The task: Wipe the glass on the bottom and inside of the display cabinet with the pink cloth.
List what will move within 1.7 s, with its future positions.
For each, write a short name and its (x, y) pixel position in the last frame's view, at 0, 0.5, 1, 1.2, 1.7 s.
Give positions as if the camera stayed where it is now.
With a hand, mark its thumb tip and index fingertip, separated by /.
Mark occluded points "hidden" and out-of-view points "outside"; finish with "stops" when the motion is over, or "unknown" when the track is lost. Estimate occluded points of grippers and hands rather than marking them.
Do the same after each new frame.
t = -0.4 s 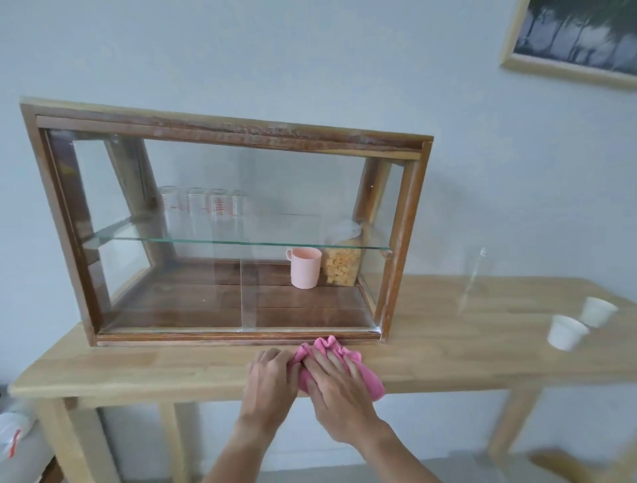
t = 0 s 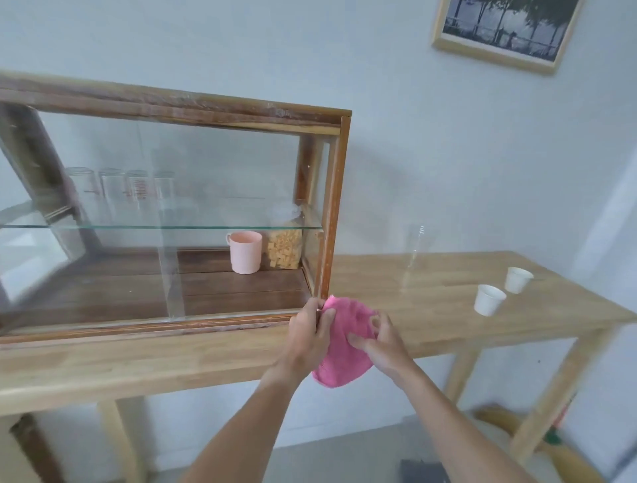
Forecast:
pink cloth: (344, 342) (359, 332) (367, 321) (363, 323) (358, 317)
left hand: (329, 308)/(329, 318) (334, 287)/(342, 305) (336, 302)/(331, 291) (340, 328)/(347, 309) (328, 334)/(328, 330)
right hand: (345, 338)/(362, 321) (364, 315)/(354, 300) (376, 292)/(393, 284) (371, 307)/(371, 294) (353, 323)/(358, 324)

